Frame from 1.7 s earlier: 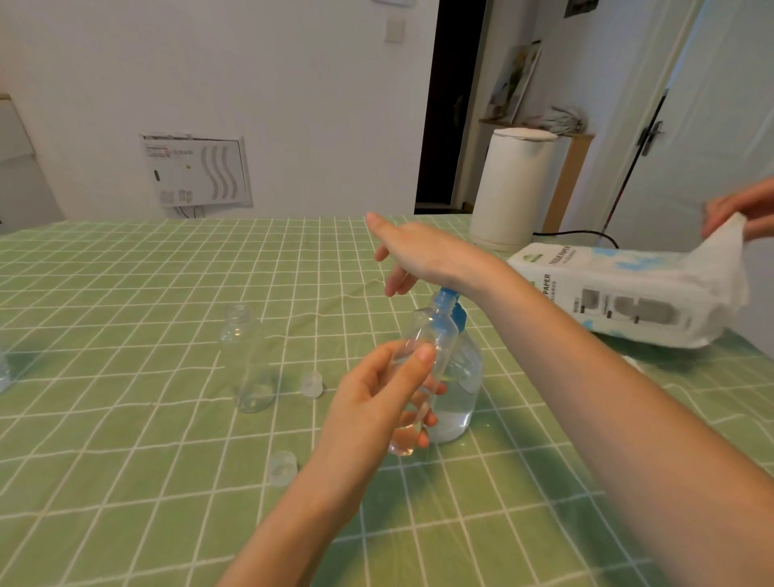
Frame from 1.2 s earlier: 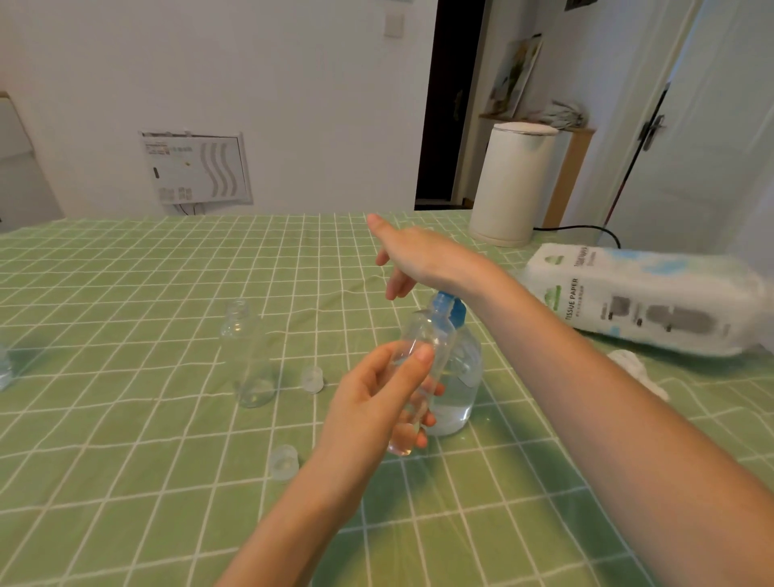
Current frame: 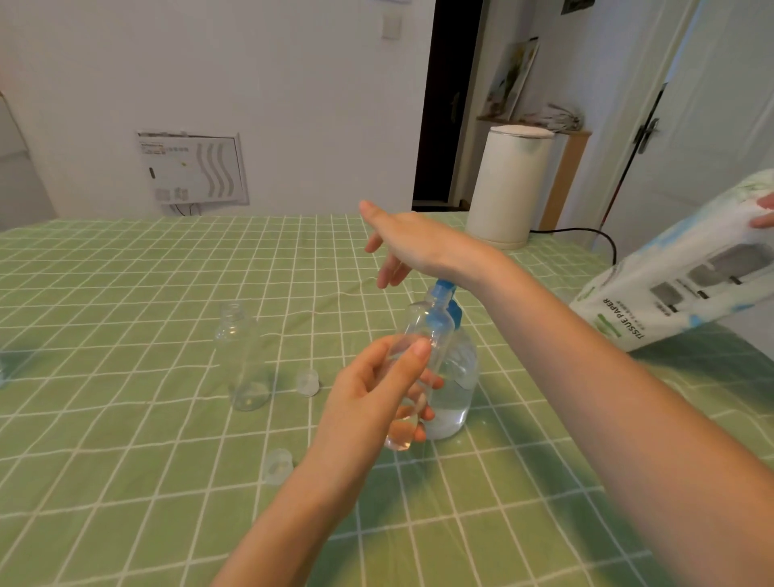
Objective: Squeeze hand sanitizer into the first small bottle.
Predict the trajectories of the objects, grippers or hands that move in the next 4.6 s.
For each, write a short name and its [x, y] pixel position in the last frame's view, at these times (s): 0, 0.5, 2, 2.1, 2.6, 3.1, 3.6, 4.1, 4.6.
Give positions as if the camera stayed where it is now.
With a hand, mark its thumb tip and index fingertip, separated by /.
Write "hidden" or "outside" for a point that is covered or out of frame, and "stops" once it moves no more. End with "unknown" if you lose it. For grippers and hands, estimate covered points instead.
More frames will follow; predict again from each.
right hand: [360, 199]/[364, 249] [359, 221]/[371, 259] [359, 219]/[368, 275] [359, 218]/[367, 274] [362, 213]/[366, 274] [363, 201]/[364, 260] [358, 221]/[364, 282] [356, 211]/[365, 273] [359, 204]/[364, 266]

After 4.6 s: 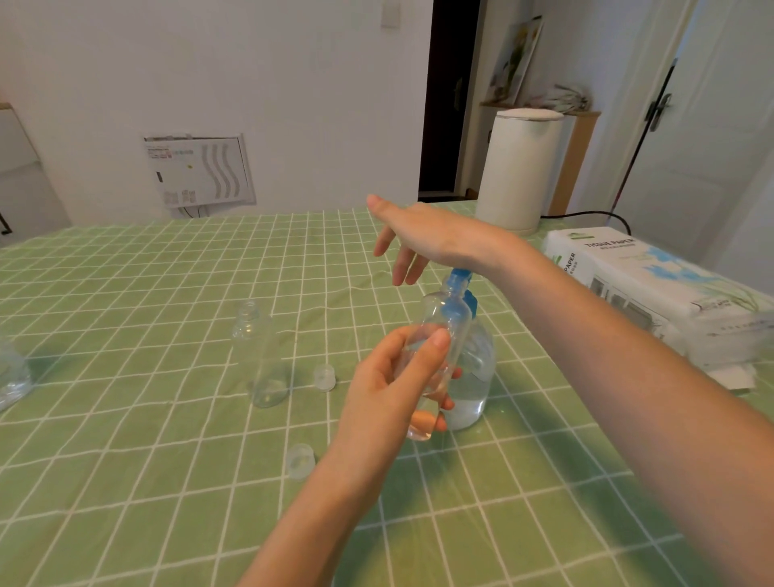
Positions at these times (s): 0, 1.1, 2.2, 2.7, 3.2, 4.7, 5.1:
right hand: [368, 196]/[375, 259] [379, 217]/[394, 269] [380, 222]/[392, 275] [375, 216]/[390, 260] [374, 231]/[393, 271] [365, 242]/[386, 275] [375, 216]/[388, 249]

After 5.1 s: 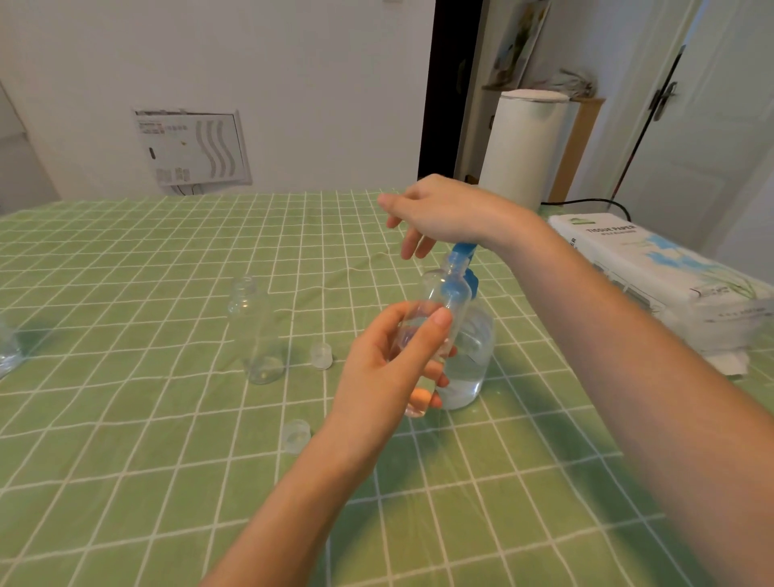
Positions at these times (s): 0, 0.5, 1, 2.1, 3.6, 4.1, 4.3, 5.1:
right hand: [376, 192]/[388, 227] [373, 207]/[388, 252] [375, 199]/[385, 246] [377, 199]/[390, 244] [375, 199]/[391, 239] [374, 211]/[393, 252] [376, 200]/[391, 239] [375, 209]/[389, 253]

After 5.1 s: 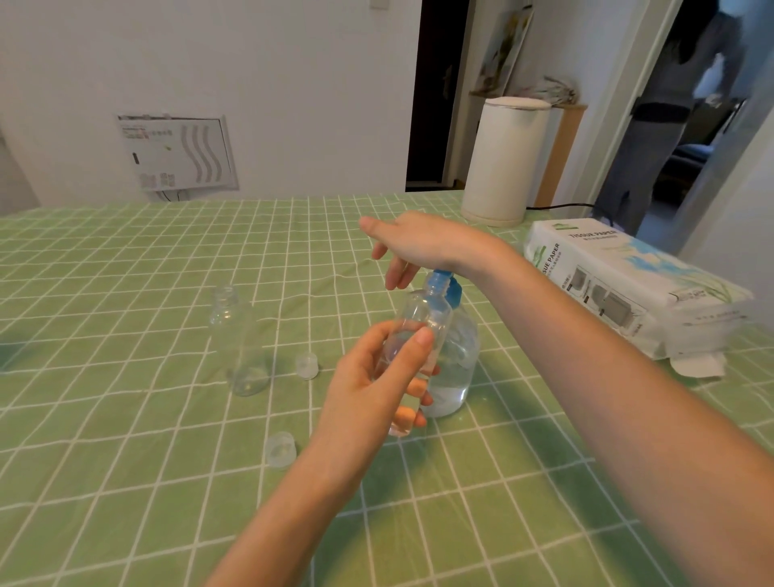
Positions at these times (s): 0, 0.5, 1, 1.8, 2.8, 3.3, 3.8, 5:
right hand: [358, 217]/[374, 260] [358, 219]/[377, 262] [351, 208]/[369, 246] [353, 206]/[372, 247] [355, 212]/[376, 257] [358, 204]/[375, 241] [358, 224]/[374, 265] [354, 211]/[377, 247]

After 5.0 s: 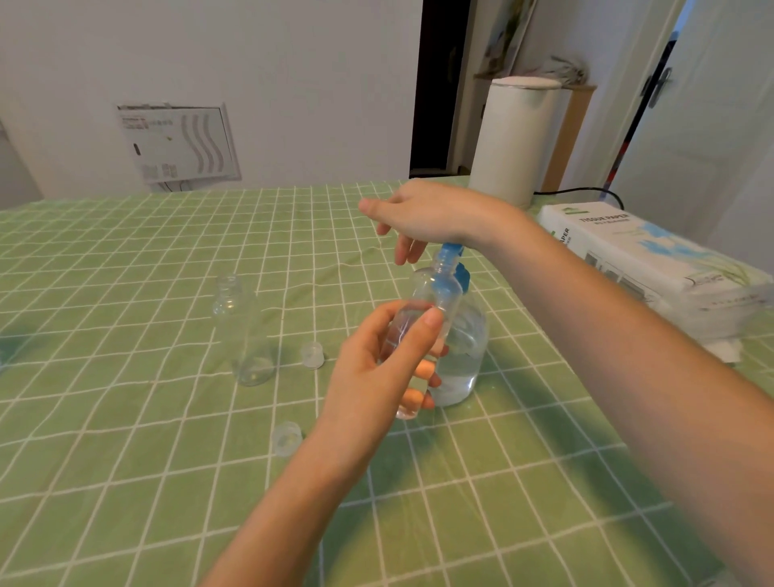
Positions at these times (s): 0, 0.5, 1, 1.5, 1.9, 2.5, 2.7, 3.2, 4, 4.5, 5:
left hand: [449, 315]/[452, 306] [443, 331]/[451, 317] [446, 318]/[456, 303] [446, 326]/[454, 312] [445, 329]/[452, 309] [446, 329]/[452, 316] [445, 327]/[451, 314] [447, 324]/[455, 311] [451, 320]/[455, 308] [446, 322]/[452, 307] [447, 331]/[453, 318]
right hand: [357, 197]/[381, 234] [358, 211]/[380, 252] [365, 182]/[382, 224] [365, 209]/[381, 261] [369, 206]/[383, 253] [366, 211]/[379, 262] [367, 208]/[379, 254] [366, 207]/[382, 253] [362, 200]/[378, 247] [359, 195]/[371, 233] [364, 217]/[378, 255]

